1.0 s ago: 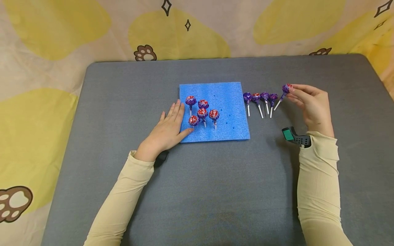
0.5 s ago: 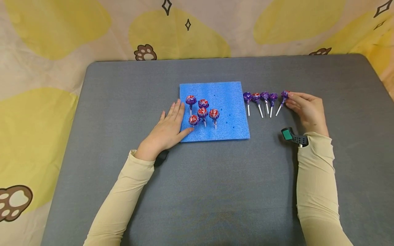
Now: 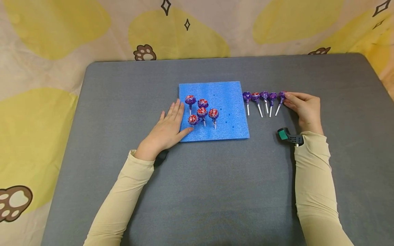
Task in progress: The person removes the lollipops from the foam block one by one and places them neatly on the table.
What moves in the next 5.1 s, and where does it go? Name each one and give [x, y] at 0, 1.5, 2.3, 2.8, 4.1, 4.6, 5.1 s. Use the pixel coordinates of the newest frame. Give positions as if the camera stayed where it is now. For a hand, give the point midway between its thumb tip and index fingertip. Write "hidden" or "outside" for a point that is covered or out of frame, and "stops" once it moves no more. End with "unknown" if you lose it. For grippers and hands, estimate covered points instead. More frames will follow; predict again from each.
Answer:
right hand: [283, 93] [285, 90] [268, 86] [245, 95] [211, 114] stops

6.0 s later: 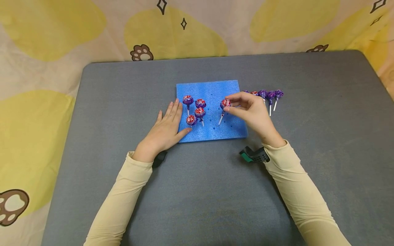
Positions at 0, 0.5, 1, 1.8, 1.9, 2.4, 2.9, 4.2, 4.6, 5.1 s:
purple wrapped lollipop: [224, 109] [238, 100] [262, 91] [278, 94] [281, 94] [282, 99] [290, 99] [286, 101] stops
right hand: [223, 104] [238, 95] [264, 84] [281, 88] [283, 89] [285, 93] [293, 92] [286, 92] [286, 93] [291, 89]

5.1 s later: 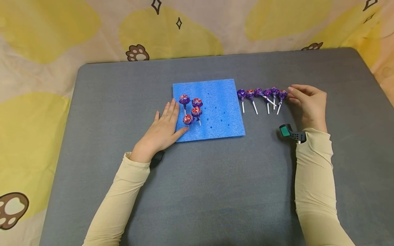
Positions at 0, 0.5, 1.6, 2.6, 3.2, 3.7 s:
purple wrapped lollipop: [197, 115] [197, 115] [197, 115] [197, 116] [200, 114] [206, 109]
right hand: [287, 87] [260, 84] [199, 112] [195, 115] [198, 113] [204, 108]

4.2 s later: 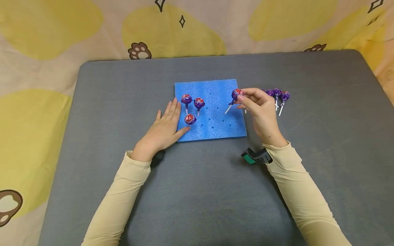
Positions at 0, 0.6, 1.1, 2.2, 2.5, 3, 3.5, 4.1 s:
purple wrapped lollipop: hidden [271, 88] [287, 88] [290, 90] [294, 92] [297, 96] [297, 99] [293, 100]

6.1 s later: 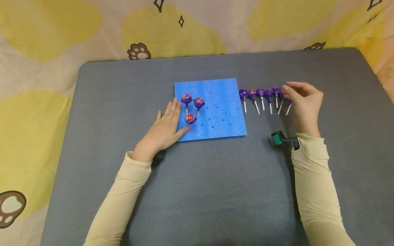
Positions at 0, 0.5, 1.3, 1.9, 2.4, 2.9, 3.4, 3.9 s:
purple wrapped lollipop: [199, 105] [199, 105] [199, 105] [199, 105] [198, 106] [200, 105] [202, 102] [214, 101]
right hand: [283, 84] [249, 91] [203, 100] [198, 105] [197, 106] [199, 104] [201, 102] [213, 102]

